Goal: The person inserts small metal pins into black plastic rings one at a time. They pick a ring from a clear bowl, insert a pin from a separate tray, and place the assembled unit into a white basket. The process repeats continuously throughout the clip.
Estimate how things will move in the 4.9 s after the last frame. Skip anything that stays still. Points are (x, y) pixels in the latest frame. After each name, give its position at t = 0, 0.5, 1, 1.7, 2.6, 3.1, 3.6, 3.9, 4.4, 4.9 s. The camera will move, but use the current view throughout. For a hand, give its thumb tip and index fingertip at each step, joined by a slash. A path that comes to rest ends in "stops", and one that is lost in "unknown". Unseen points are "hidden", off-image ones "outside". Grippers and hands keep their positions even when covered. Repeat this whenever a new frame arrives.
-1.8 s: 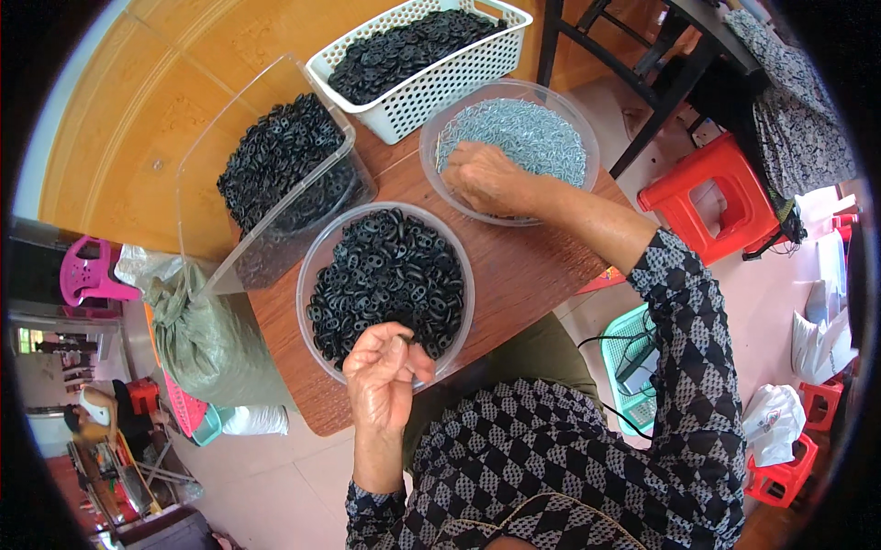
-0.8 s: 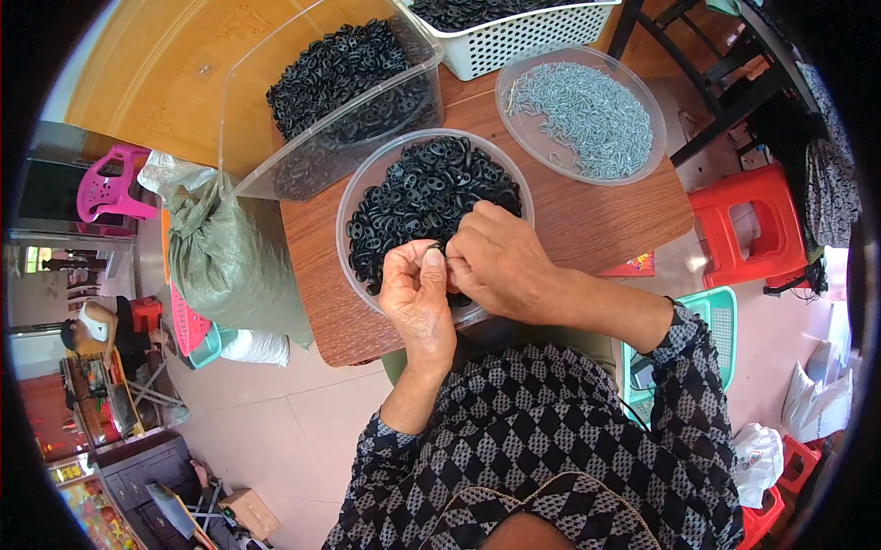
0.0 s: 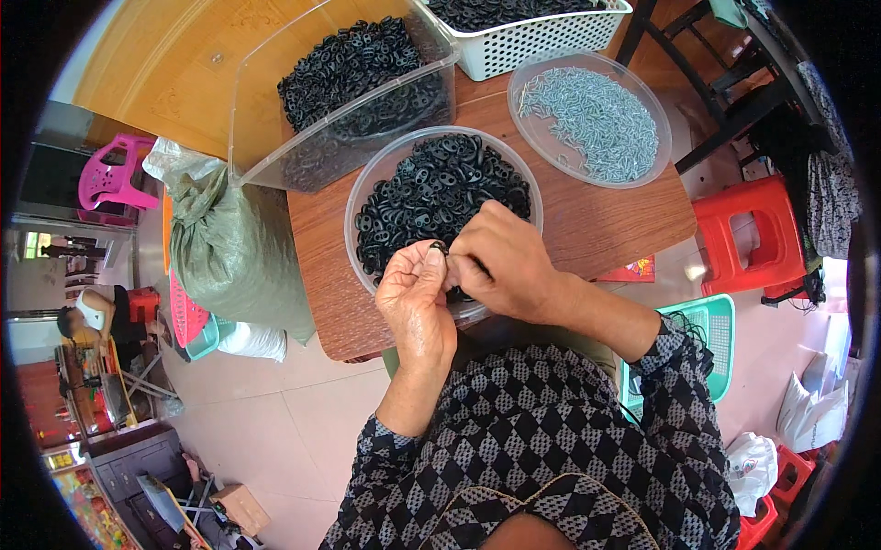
black plastic ring: (438, 247) (441, 249) (438, 253) (438, 256) (437, 257) (431, 253) (392, 253) (394, 260) (407, 261) (421, 257)
small metal pin: hidden (449, 250) (445, 252) (448, 256) hidden hidden (401, 252) (401, 259) (415, 259) (427, 253)
left hand: (430, 249)/(430, 244) (434, 251)/(441, 252) (430, 252)/(438, 254) (433, 254)/(441, 254) (433, 256)/(441, 260) (429, 253)/(438, 254) (388, 250)/(391, 238) (390, 258)/(392, 246) (402, 258)/(402, 249) (414, 257)/(415, 247)
right hand: (461, 261)/(467, 254) (459, 251)/(469, 251) (460, 251)/(462, 254) (462, 255)/(467, 258) (455, 263)/(464, 261) (449, 255)/(458, 256) (483, 227)/(483, 221) (470, 282)/(465, 276) (460, 264)/(460, 258) (453, 244)/(443, 238)

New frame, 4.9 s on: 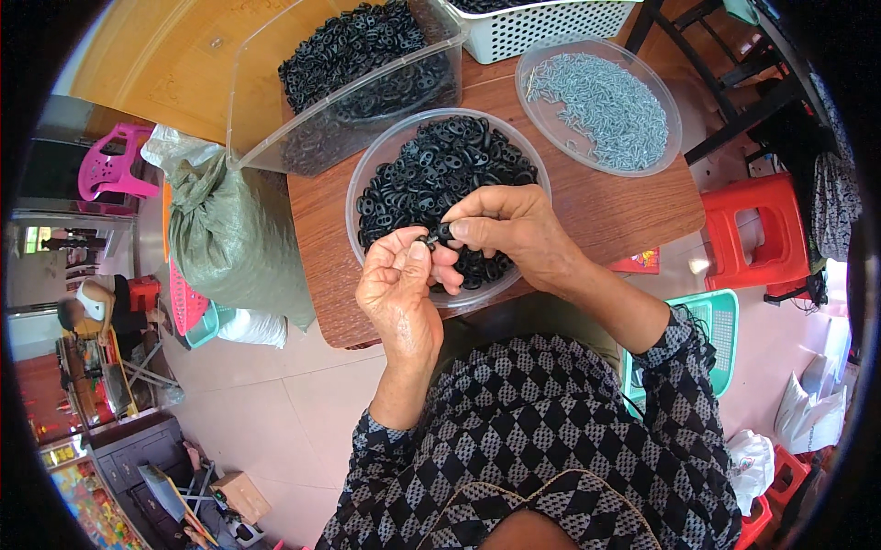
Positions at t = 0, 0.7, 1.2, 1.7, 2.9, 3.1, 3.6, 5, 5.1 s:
black plastic ring: (425, 242) (418, 239) (430, 241) (433, 245) (434, 237) (434, 238) (406, 237) (441, 246) (441, 245)
small metal pin: (432, 238) (426, 234) (437, 237) (437, 241) (441, 239) (441, 239) (409, 232) (446, 242) (447, 241)
left hand: (418, 242)/(420, 232) (412, 238)/(416, 223) (423, 241)/(429, 229) (426, 246)/(428, 231) (432, 240)/(424, 222) (431, 243)/(424, 223) (402, 243)/(392, 223) (438, 251)/(430, 232) (439, 249)/(429, 231)

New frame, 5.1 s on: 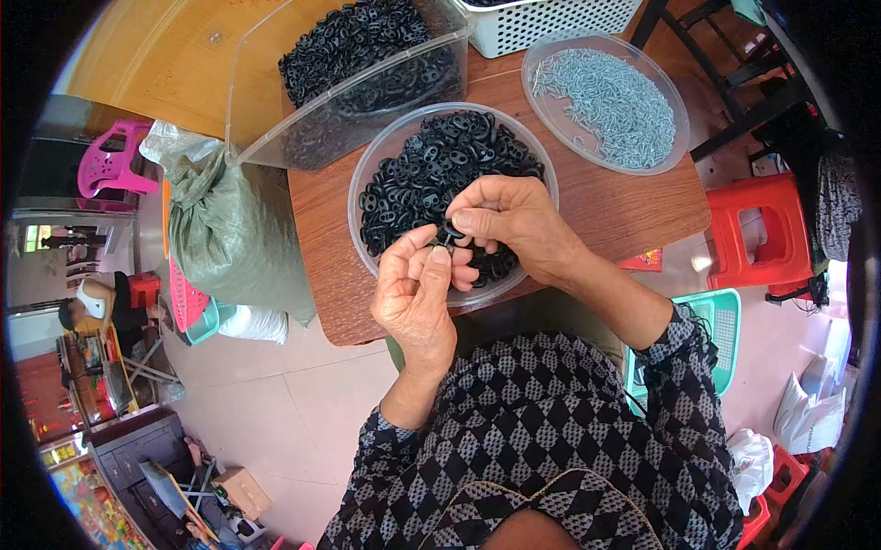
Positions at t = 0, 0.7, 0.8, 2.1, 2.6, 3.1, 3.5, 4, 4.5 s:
black plastic ring: (442, 245) (441, 246) (441, 246) (437, 243) (443, 237) (447, 232) (452, 233) (458, 224) (456, 225)
left hand: (440, 249)/(430, 230) (441, 248)/(430, 232) (441, 247)/(430, 231) (436, 247)/(425, 231) (442, 244)/(435, 215) (440, 238)/(433, 211) (435, 228)/(436, 216) (443, 225)/(443, 206) (450, 238)/(441, 198)
right hand: (458, 218)/(452, 216) (455, 217)/(448, 218) (455, 216)/(448, 217) (455, 236)/(446, 231) (463, 242)/(453, 228) (469, 243)/(456, 216) (466, 246)/(453, 217) (469, 241)/(467, 208) (471, 241)/(472, 207)

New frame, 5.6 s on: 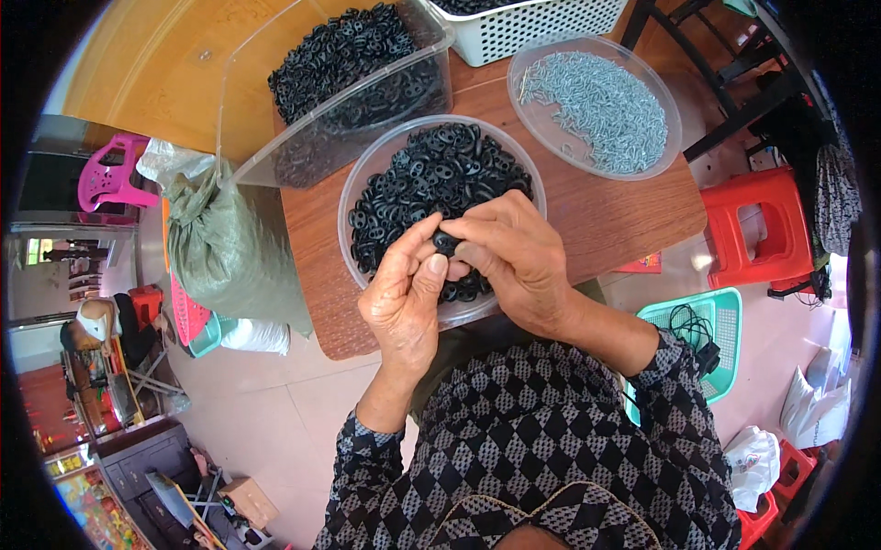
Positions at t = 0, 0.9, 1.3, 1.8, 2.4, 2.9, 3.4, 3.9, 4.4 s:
black plastic ring: (446, 243) (444, 257) (442, 259) (441, 259) (441, 260) (437, 259) (443, 262) (443, 258) (449, 262)
black plastic ring: (446, 242) (445, 255) (444, 258) (442, 258) (442, 258) (439, 258) (444, 261) (443, 257) (450, 261)
left hand: (448, 255)/(434, 216) (444, 274)/(439, 241) (442, 268)/(437, 242) (439, 267)/(434, 243) (433, 265)/(431, 240) (431, 265)/(427, 241) (434, 267)/(434, 244) (439, 264)/(432, 235) (439, 270)/(435, 249)
right hand: (468, 248)/(458, 225) (464, 254)/(454, 242) (462, 258)/(453, 246) (460, 258)/(451, 247) (459, 255)/(449, 247) (450, 277)/(450, 250) (454, 276)/(451, 250) (455, 273)/(455, 247) (456, 276)/(458, 255)

